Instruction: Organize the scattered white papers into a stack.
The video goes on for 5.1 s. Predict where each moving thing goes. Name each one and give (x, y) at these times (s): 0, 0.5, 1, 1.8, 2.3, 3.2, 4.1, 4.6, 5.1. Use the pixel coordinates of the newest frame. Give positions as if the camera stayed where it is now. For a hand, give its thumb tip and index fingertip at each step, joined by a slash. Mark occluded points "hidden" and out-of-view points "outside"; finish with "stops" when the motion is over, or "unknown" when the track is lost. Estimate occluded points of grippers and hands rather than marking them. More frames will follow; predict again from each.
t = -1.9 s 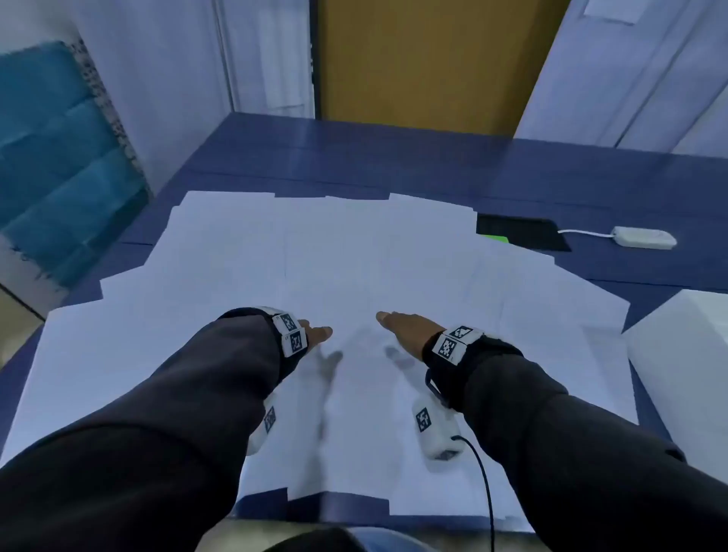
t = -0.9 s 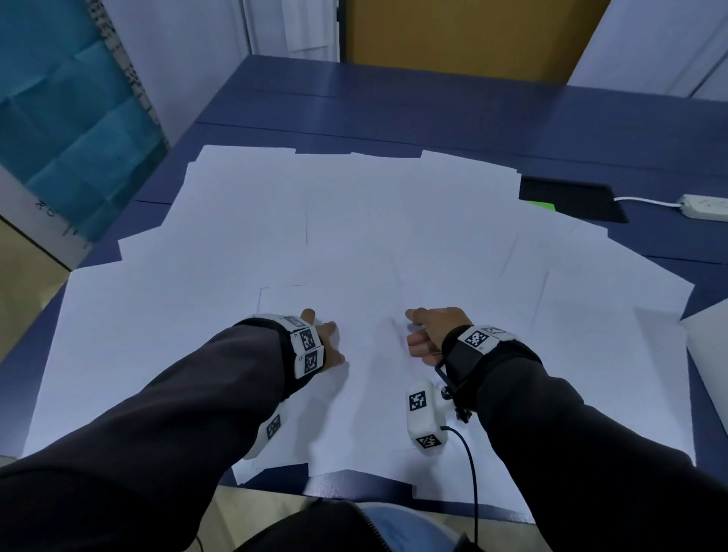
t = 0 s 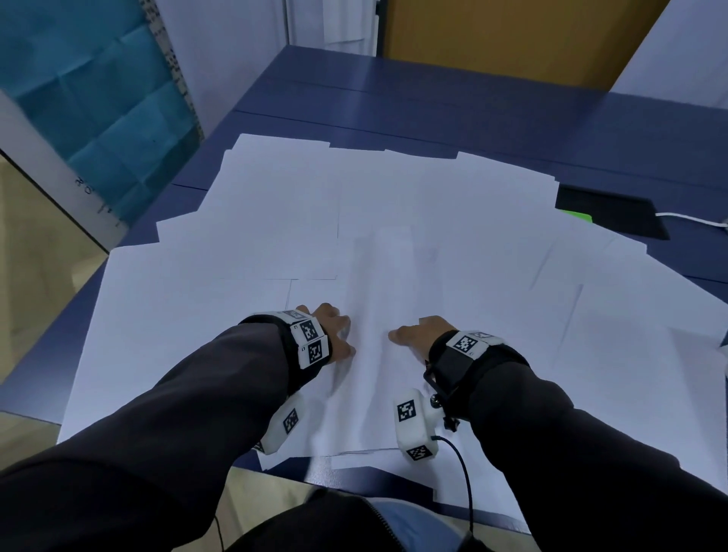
stack of white papers: (381, 336) (387, 315) (411, 236) (371, 232) (358, 335) (357, 329) (421, 260) (440, 239) (436, 240)
left hand: (351, 349)/(345, 330) (327, 299)/(295, 263) (325, 258)/(334, 239) (310, 278)/(302, 279) (290, 344)/(278, 333) (291, 345)/(282, 335) (344, 297)/(347, 272) (351, 280)/(361, 268) (349, 298)/(362, 286)
right hand: (389, 330)/(418, 327) (435, 328)/(430, 327) (441, 304)/(447, 309) (449, 305)/(445, 306) (461, 341)/(458, 352) (402, 333)/(424, 332) (464, 312)/(470, 306) (474, 287)/(487, 274) (464, 301)/(471, 288)

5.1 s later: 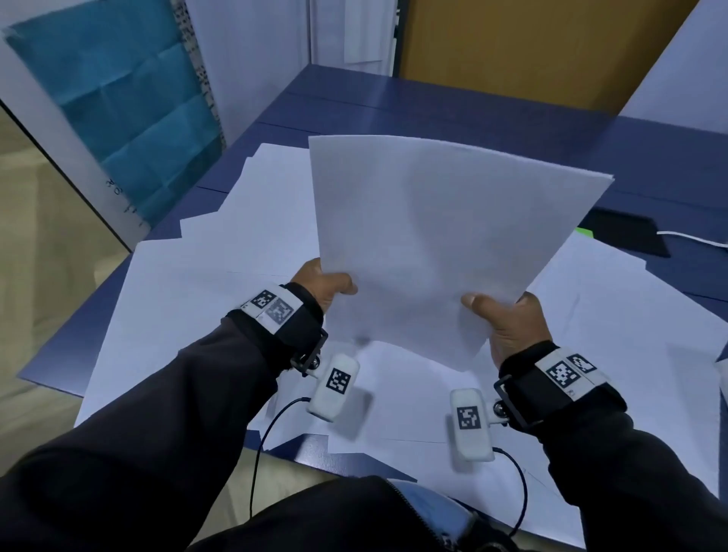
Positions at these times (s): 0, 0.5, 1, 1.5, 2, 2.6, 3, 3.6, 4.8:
stack of white papers: (432, 239) (343, 259) (341, 340) (336, 329) (376, 251) (420, 245) (430, 244) (412, 248) (279, 298)
white paper sheet: hidden hidden (445, 333) (433, 315) (476, 240) hidden hidden hidden hidden
white paper sheet: (171, 307) (171, 307) (171, 307) (171, 307) (171, 307) (171, 307) (171, 307) (171, 307) (148, 329)
left hand: (352, 291)/(364, 279) (300, 268)/(288, 264) (288, 331)/(281, 323) (286, 326)/(280, 322) (319, 252)/(315, 248) (354, 266)/(355, 253) (352, 274)/(352, 263) (340, 296)/(342, 281) (112, 402)/(74, 399)
right hand: (458, 298)/(465, 286) (480, 297)/(470, 291) (453, 344)/(450, 359) (448, 347)/(444, 344) (445, 316)/(439, 304) (450, 301)/(461, 294) (459, 286)/(469, 276) (433, 309)/(441, 298) (322, 329)/(323, 332)

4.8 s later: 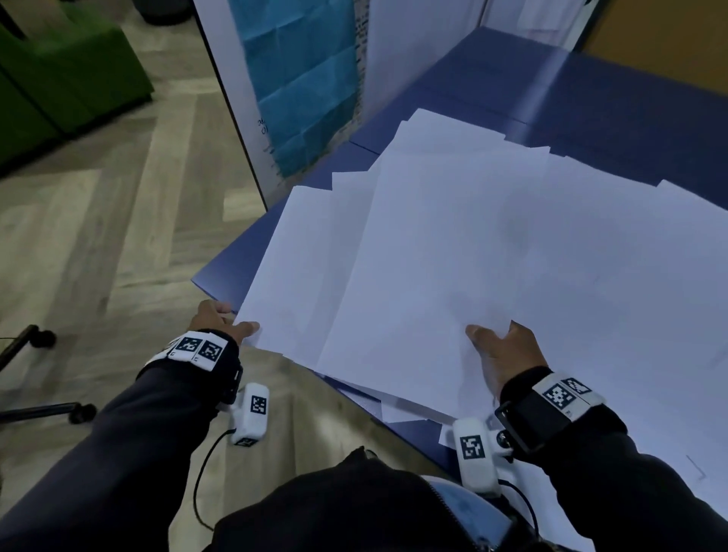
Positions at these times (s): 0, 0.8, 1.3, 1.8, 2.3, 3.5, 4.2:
stack of white papers: (432, 279) (453, 282) (462, 273) (470, 277) (487, 277) (562, 225) (594, 204)
white paper sheet: (307, 273) (318, 257) (247, 204) (303, 198) (423, 276) hidden hidden
left hand: (256, 326)/(228, 313) (247, 295)/(260, 297) (171, 274)/(185, 278) (217, 275)/(229, 272) (328, 310)/(334, 310) (449, 270)/(454, 240) (475, 264)/(482, 247)
right hand: (470, 324)/(470, 328) (492, 330)/(493, 333) (499, 325)/(507, 334) (498, 328)/(498, 332) (499, 330)/(500, 323) (561, 303)/(569, 301) (563, 310)/(578, 304)

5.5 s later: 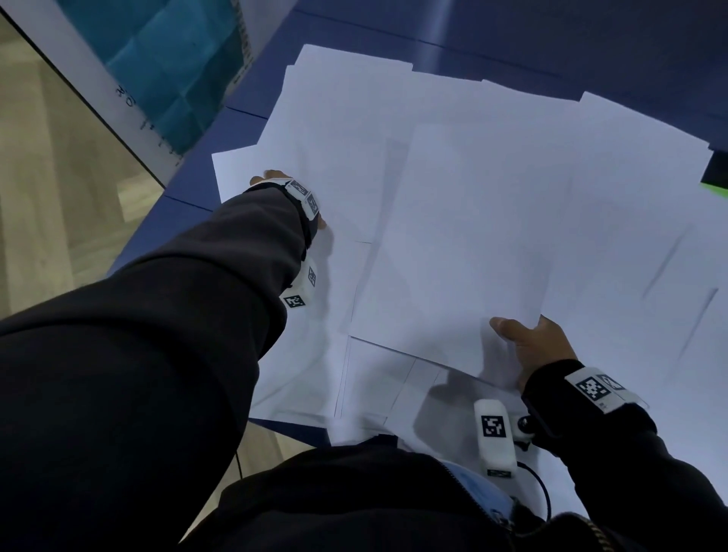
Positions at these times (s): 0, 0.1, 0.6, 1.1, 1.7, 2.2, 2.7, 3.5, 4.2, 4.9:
stack of white papers: (466, 245) (466, 247) (465, 249) (464, 244) (477, 246) (481, 256) (454, 262) (461, 259) (463, 276) (462, 277)
white paper sheet: (336, 148) (336, 148) (336, 148) (349, 170) (339, 197) (408, 230) (459, 279) hidden hidden hidden
few loose white sheets: (296, 347) (296, 347) (296, 347) (296, 347) (296, 347) (296, 347) (296, 347) (296, 347) (282, 331) (294, 327)
left hand: (303, 232)/(312, 212) (304, 235)/(311, 216) (300, 227)/(299, 202) (297, 201)/(294, 189) (270, 227)/(273, 207) (315, 284)/(326, 261) (356, 316)/(356, 278) (386, 305)/(367, 280) (269, 303)/(201, 264) (243, 303)/(206, 268)
right hand: (487, 321)/(488, 319) (485, 320)/(490, 318) (489, 321)/(492, 318) (489, 320)/(497, 322) (506, 335)/(516, 337) (487, 338)/(493, 335) (496, 314)/(496, 325) (497, 338)/(495, 326) (507, 354)/(508, 353) (502, 356)/(505, 349)

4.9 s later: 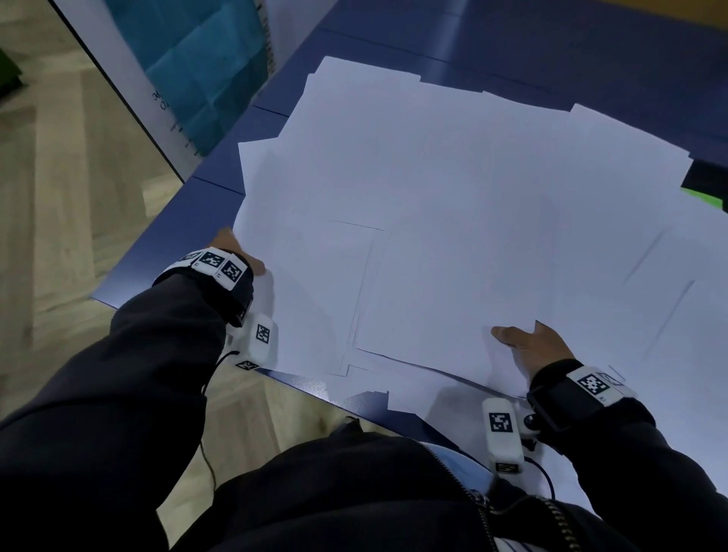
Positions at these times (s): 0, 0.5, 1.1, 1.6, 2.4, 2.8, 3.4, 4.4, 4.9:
stack of white papers: (455, 256) (457, 257) (462, 265) (448, 274) (458, 245) (510, 150) (522, 181) (516, 248) (502, 248)
few loose white sheets: (301, 290) (308, 282) (332, 271) (411, 284) hidden hidden hidden hidden hidden
left hand: (257, 269)/(226, 238) (265, 261)/(243, 239) (276, 269)/(285, 249) (345, 274)/(337, 257) (384, 274)/(375, 252) (402, 237)/(391, 200) (390, 243)/(399, 210) (346, 178)/(304, 166) (356, 200)/(301, 154)
right hand: (488, 325)/(493, 326) (483, 326)/(493, 325) (489, 330)/(499, 323) (475, 328)/(484, 330) (497, 326)/(499, 317) (509, 290)/(519, 292) (518, 274)/(537, 268) (528, 309)/(542, 310) (511, 305)/(521, 315)

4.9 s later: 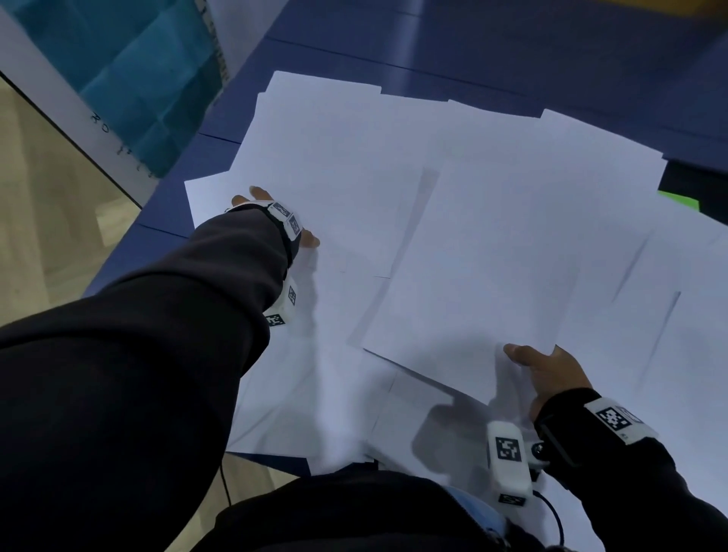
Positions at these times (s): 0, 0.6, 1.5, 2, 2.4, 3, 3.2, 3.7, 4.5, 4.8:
stack of white papers: (483, 279) (479, 282) (477, 276) (474, 283) (489, 298) (469, 319) (475, 317) (474, 303) (419, 261) (412, 260)
white paper sheet: (316, 165) (316, 165) (324, 183) (333, 187) (329, 193) (483, 355) (492, 349) hidden hidden hidden
left hand: (322, 238)/(256, 190) (317, 243)/(251, 187) (287, 249)/(296, 212) (299, 236)/(282, 215) (255, 232)/(247, 189) (367, 352)/(381, 316) (392, 357)/(397, 320) (320, 250)/(298, 231) (273, 218)/(264, 209) (273, 217)/(274, 208)
right hand: (498, 343)/(509, 350) (504, 346)/(516, 349) (497, 349)/(504, 345) (498, 349)/(505, 347) (516, 363)/(527, 353) (533, 348)/(519, 353) (511, 353)/(514, 353) (504, 356)/(504, 354) (444, 312)/(453, 312) (439, 307)/(444, 305)

